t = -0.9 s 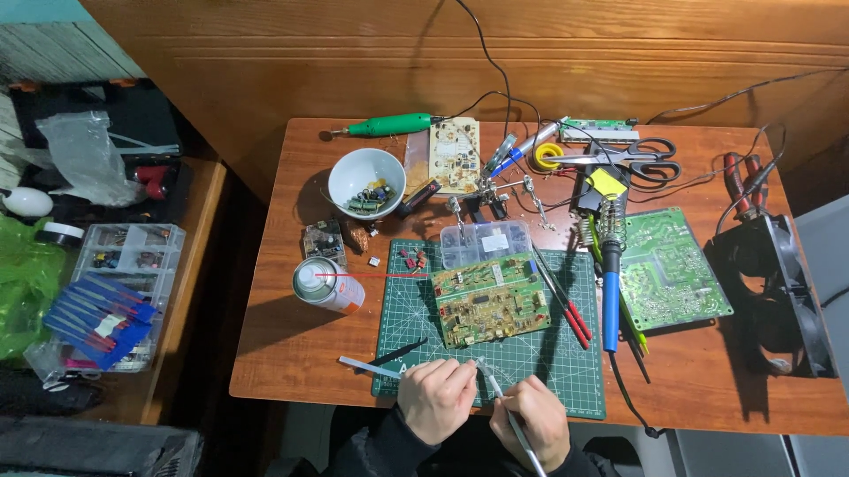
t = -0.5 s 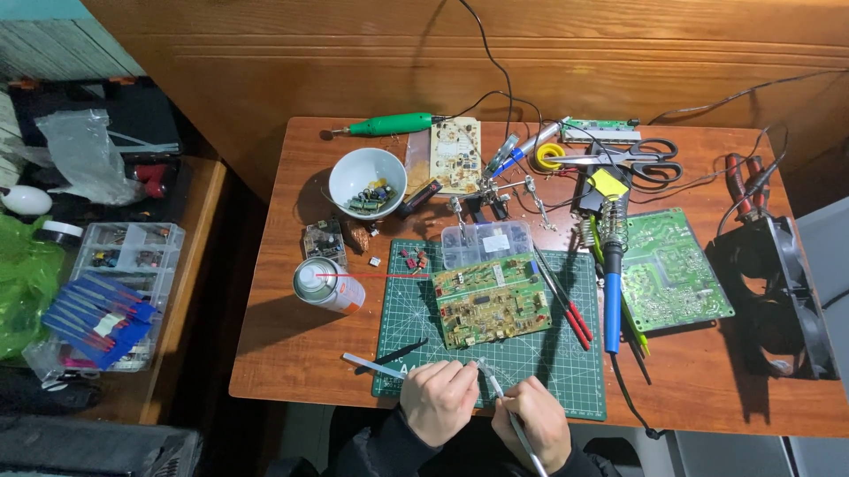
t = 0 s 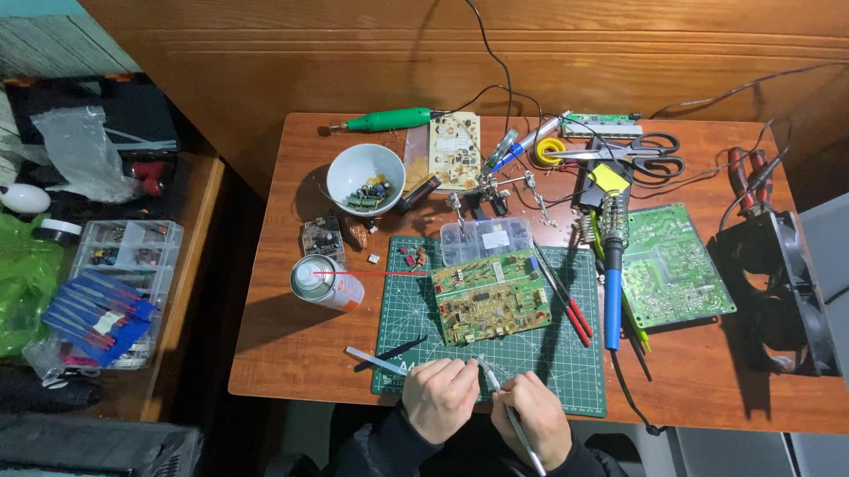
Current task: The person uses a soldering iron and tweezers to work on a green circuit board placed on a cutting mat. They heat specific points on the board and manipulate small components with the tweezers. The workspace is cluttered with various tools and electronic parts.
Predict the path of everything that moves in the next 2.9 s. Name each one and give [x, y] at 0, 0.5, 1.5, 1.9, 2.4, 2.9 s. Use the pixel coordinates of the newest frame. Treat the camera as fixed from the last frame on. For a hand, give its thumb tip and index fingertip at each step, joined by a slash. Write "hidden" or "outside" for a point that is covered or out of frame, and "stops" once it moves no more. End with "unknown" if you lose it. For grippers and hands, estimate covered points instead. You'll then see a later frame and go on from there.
left hand: [475, 364]/[470, 378] [476, 363]/[471, 375] [476, 363]/[471, 379] [476, 364]/[460, 396] [476, 362]/[467, 381] [470, 361]/[465, 378]

